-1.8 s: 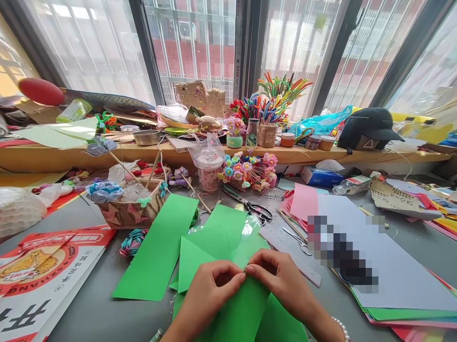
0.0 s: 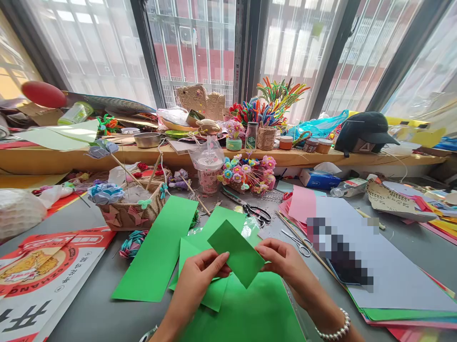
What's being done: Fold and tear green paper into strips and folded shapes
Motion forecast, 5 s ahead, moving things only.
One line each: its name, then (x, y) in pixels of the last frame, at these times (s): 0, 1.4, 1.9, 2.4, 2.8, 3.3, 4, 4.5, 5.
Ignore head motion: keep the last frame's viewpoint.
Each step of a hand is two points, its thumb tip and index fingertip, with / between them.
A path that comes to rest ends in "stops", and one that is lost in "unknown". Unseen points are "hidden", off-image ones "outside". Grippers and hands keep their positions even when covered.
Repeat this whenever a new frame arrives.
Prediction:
small folded green paper: (237, 254) (250, 284) (250, 284) (252, 290) (251, 294) (253, 298) stops
left hand: (233, 254)/(229, 270) (245, 272)/(235, 288) (244, 272)/(236, 291) (248, 275)/(235, 294) (245, 270)/(240, 284) (247, 273)/(239, 288) (242, 266)/(230, 286) (243, 268)/(233, 288) (243, 270)/(234, 286)
right hand: (257, 247)/(256, 255) (251, 256)/(254, 266) (251, 256)/(254, 266) (252, 255)/(256, 264) (250, 258)/(248, 269) (250, 259)/(252, 269) (249, 259)/(246, 270) (252, 256)/(250, 264) (253, 256)/(255, 265)

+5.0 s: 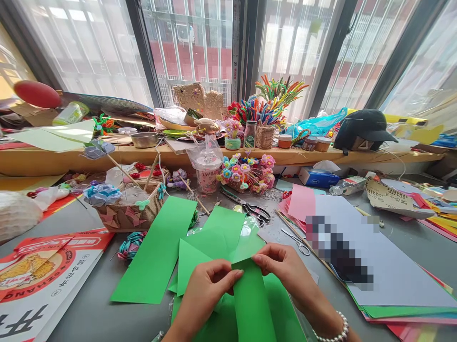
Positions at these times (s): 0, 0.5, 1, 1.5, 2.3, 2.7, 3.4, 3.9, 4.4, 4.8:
small folded green paper: (252, 301) (254, 303) (252, 312) (243, 301) (232, 261) (229, 292) (243, 294) (244, 298) (242, 301) (242, 303)
left hand: (243, 270)/(234, 287) (244, 273)/(242, 273) (244, 273)/(242, 286) (233, 264)/(229, 275) (222, 250)/(219, 257) (241, 269)/(235, 282) (246, 275)/(244, 283) (241, 264)/(237, 273) (240, 265)/(233, 277) (236, 263)/(227, 275)
right hand: (253, 257)/(255, 265) (248, 269)/(253, 277) (246, 286)/(247, 290) (249, 284)/(251, 290) (250, 259)/(258, 273) (244, 276)/(255, 285) (248, 263)/(259, 279) (248, 267)/(261, 285) (247, 268)/(258, 286) (246, 273)/(258, 288)

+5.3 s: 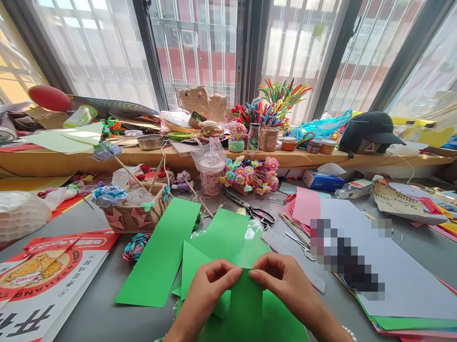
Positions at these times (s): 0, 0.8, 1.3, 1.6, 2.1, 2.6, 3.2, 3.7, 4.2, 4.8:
small folded green paper: (246, 308) (252, 316) (254, 314) (251, 313) (252, 311) (241, 305) (242, 304) (244, 306) (243, 306) (244, 300)
left hand: (243, 267)/(239, 282) (253, 285)/(248, 296) (252, 279)/(247, 294) (253, 280)/(246, 291) (252, 279)/(248, 291) (247, 271)/(237, 285) (249, 277)/(243, 286) (251, 278)/(251, 282) (250, 277)/(251, 280) (251, 280)/(244, 289)
right hand: (251, 274)/(251, 279) (249, 275)/(248, 286) (251, 268)/(250, 279) (251, 265)/(250, 276) (254, 262)/(253, 273) (252, 273)/(257, 276) (248, 273)/(264, 290) (250, 269)/(265, 292) (249, 267)/(265, 293) (251, 268)/(257, 278)

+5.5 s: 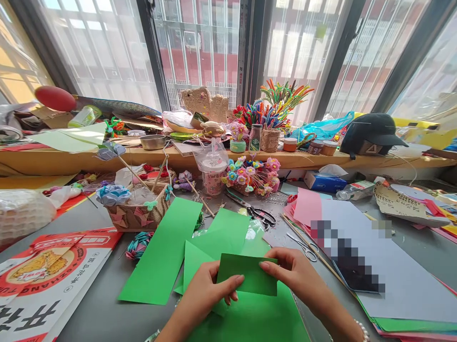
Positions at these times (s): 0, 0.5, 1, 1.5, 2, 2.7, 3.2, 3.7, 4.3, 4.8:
small folded green paper: (248, 275) (243, 267) (251, 285) (250, 289) (249, 292) (254, 302) (255, 306) (254, 307) (245, 291) (244, 286)
left hand: (246, 276)/(238, 282) (241, 262)/(233, 283) (249, 277)/(240, 296) (249, 280)/(243, 300) (247, 273)/(234, 290) (249, 279)/(237, 304) (252, 282)/(239, 307) (251, 276)/(238, 296) (251, 278)/(247, 290) (252, 279)/(249, 294)
right hand: (259, 264)/(263, 269) (255, 266)/(259, 281) (257, 261)/(257, 278) (254, 267)/(252, 271) (252, 269)/(257, 277) (251, 269)/(265, 283) (253, 267)/(263, 282) (252, 267)/(259, 281) (255, 266)/(260, 278) (256, 263)/(260, 275)

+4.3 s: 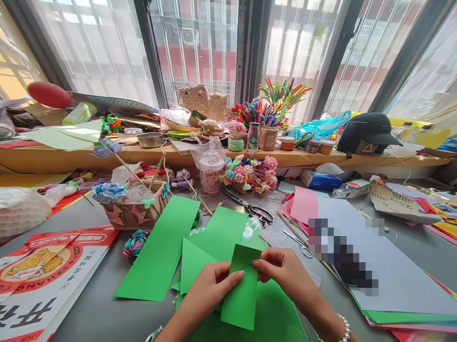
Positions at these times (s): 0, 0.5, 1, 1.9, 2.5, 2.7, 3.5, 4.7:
small folded green paper: (241, 286) (240, 281) (233, 274) (233, 273) (241, 286) (241, 287) (249, 253) (239, 302)
left hand: (248, 273)/(244, 286) (249, 274)/(246, 289) (248, 274)/(253, 284) (252, 275)/(253, 277) (262, 296)/(259, 301) (259, 298)/(261, 308) (240, 263)/(234, 275) (236, 274)/(236, 285)
right hand: (252, 262)/(257, 274) (253, 259)/(257, 271) (247, 277)/(244, 282) (247, 261)/(246, 274) (270, 239)/(262, 240) (251, 264)/(252, 271) (251, 266)/(250, 271) (268, 293)/(277, 295)

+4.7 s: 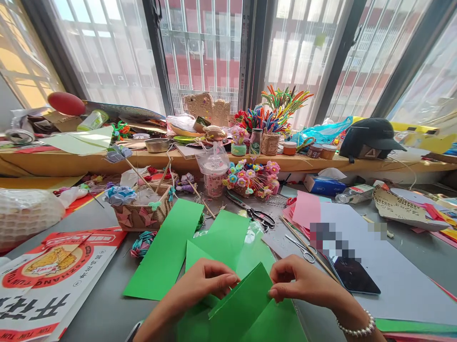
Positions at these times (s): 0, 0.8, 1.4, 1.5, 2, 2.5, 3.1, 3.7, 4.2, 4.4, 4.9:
small folded green paper: (241, 304) (235, 263) (244, 272) (242, 278) (249, 269) (248, 301) (248, 295) (249, 291) (252, 297) (254, 298) (247, 311)
left hand: (238, 276)/(238, 287) (230, 254)/(228, 263) (242, 266)/(238, 266) (243, 270)/(241, 264) (228, 257)/(226, 259) (243, 269)/(239, 271) (240, 261)/(237, 268) (241, 261)/(234, 271) (243, 266)/(240, 282) (245, 270)/(241, 283) (245, 282)/(244, 287)
right hand: (269, 296)/(279, 298) (262, 253)/(257, 244) (247, 265)/(247, 244) (244, 270)/(243, 246) (258, 254)/(248, 252) (251, 267)/(248, 271) (268, 240)/(250, 270) (250, 262)/(254, 277) (251, 263)/(256, 276) (252, 264)/(255, 276) (245, 291)/(249, 301)

